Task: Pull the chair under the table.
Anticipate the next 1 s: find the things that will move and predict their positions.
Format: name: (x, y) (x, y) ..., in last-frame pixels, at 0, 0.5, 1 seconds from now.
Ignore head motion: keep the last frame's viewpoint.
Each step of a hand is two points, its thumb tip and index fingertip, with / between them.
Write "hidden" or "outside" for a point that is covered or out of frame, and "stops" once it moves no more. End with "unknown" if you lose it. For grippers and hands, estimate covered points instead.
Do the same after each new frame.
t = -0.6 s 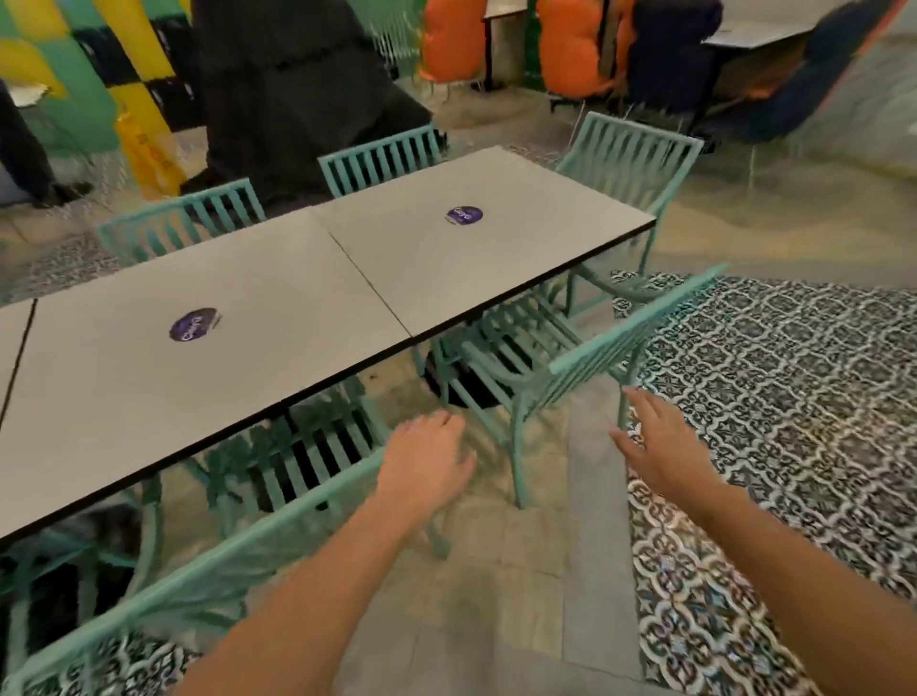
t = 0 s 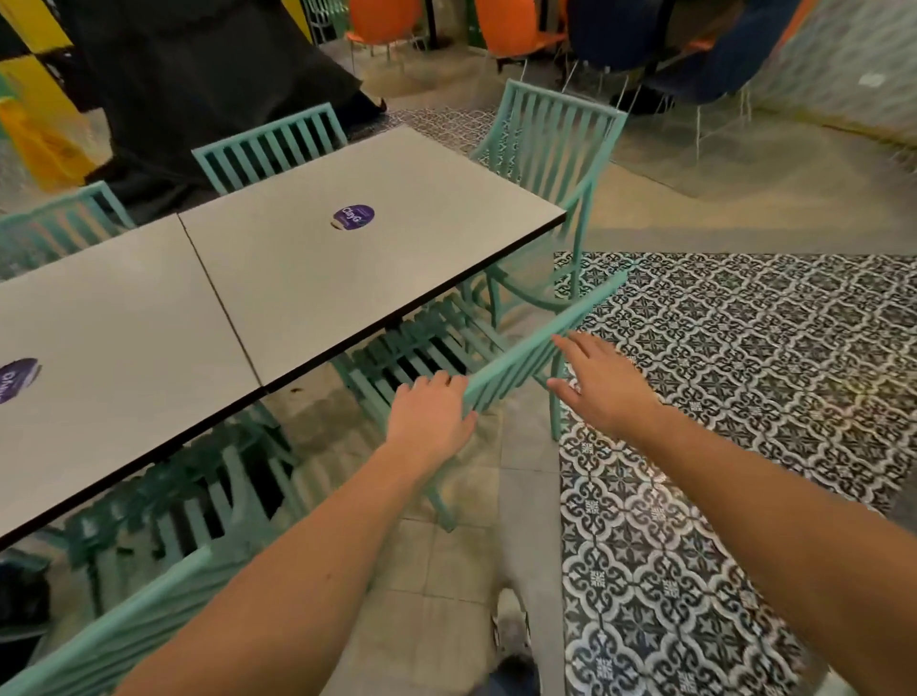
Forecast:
mint green slatted armchair: (480, 366) (493, 341) (496, 342)
left hand: (478, 404)/(460, 379) (511, 364)/(487, 357) (482, 373)/(469, 386)
right hand: (548, 377)/(555, 331) (563, 327)/(558, 293) (573, 312)/(569, 305)

